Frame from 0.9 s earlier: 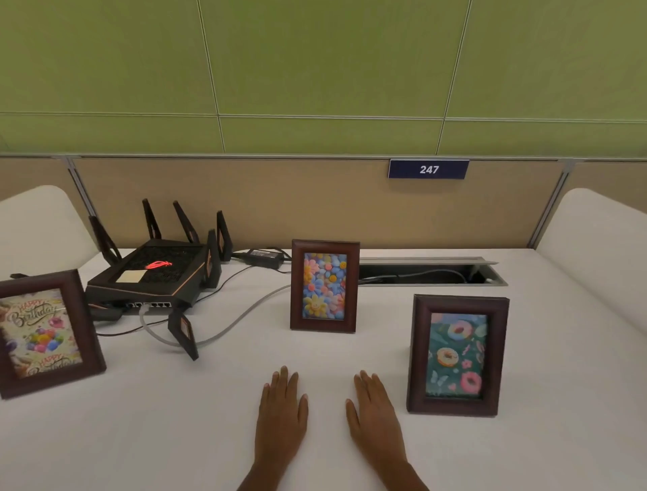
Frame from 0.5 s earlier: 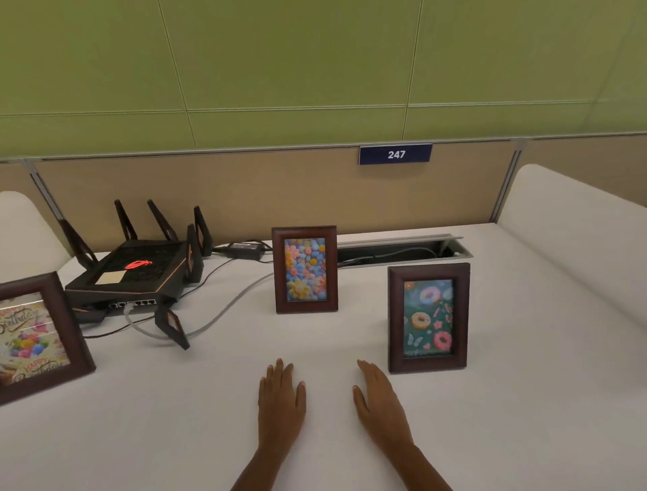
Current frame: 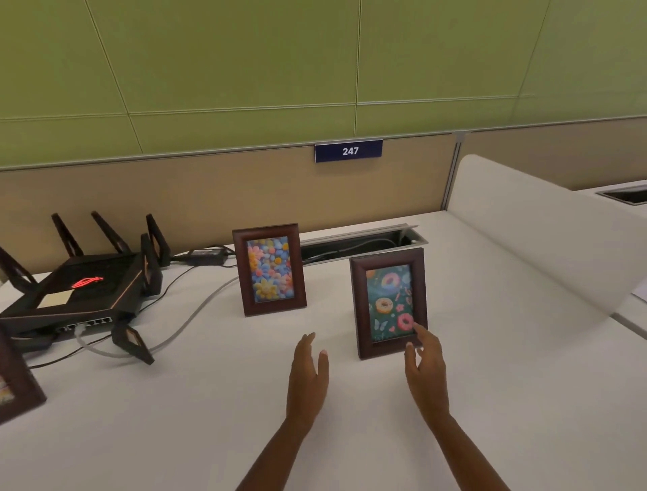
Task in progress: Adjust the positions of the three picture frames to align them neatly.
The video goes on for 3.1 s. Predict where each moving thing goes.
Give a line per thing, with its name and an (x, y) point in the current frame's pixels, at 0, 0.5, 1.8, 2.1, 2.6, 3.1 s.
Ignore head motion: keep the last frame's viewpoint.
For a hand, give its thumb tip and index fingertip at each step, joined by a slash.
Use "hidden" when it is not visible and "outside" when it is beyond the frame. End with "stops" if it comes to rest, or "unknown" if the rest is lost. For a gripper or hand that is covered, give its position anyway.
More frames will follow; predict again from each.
donut picture in dark wooden frame: (390, 304) (390, 304) (466, 251) (470, 242) stops
left hand: (323, 351)/(313, 332) (366, 335)/(350, 323) (434, 268)/(429, 265) (441, 259)/(437, 256) (445, 255)/(440, 253) (446, 263)/(437, 258)
right hand: (410, 347)/(413, 328) (428, 330)/(435, 316) (471, 268)/(467, 255) (475, 260)/(472, 248) stops

